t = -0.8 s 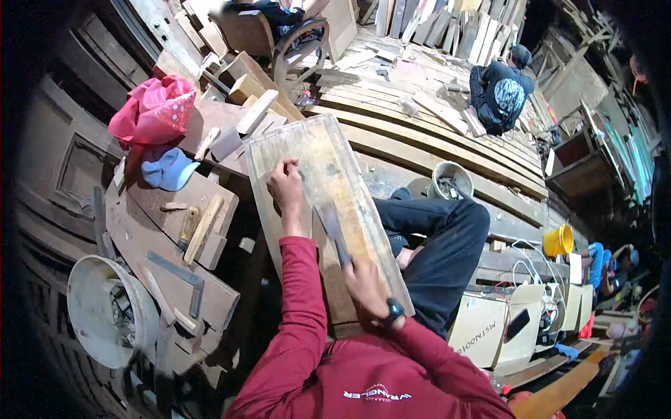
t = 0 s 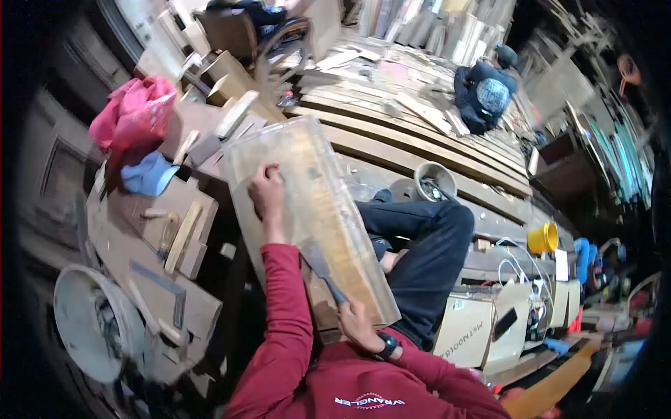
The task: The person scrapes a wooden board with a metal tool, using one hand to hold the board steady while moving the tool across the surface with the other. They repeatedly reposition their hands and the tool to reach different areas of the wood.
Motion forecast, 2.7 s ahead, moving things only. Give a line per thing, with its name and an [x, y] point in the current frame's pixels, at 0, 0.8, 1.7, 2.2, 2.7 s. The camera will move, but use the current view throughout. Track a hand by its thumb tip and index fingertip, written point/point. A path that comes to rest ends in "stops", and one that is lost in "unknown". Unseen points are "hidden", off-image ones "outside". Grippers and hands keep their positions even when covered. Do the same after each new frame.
metal scraper with flat blade: [325, 275] [303, 238] [332, 272] [333, 273] [326, 256]
right hand: [339, 299]/[333, 301] [317, 269]/[313, 270] [341, 300]/[339, 306] [347, 300]/[347, 310] [339, 286]/[340, 294]

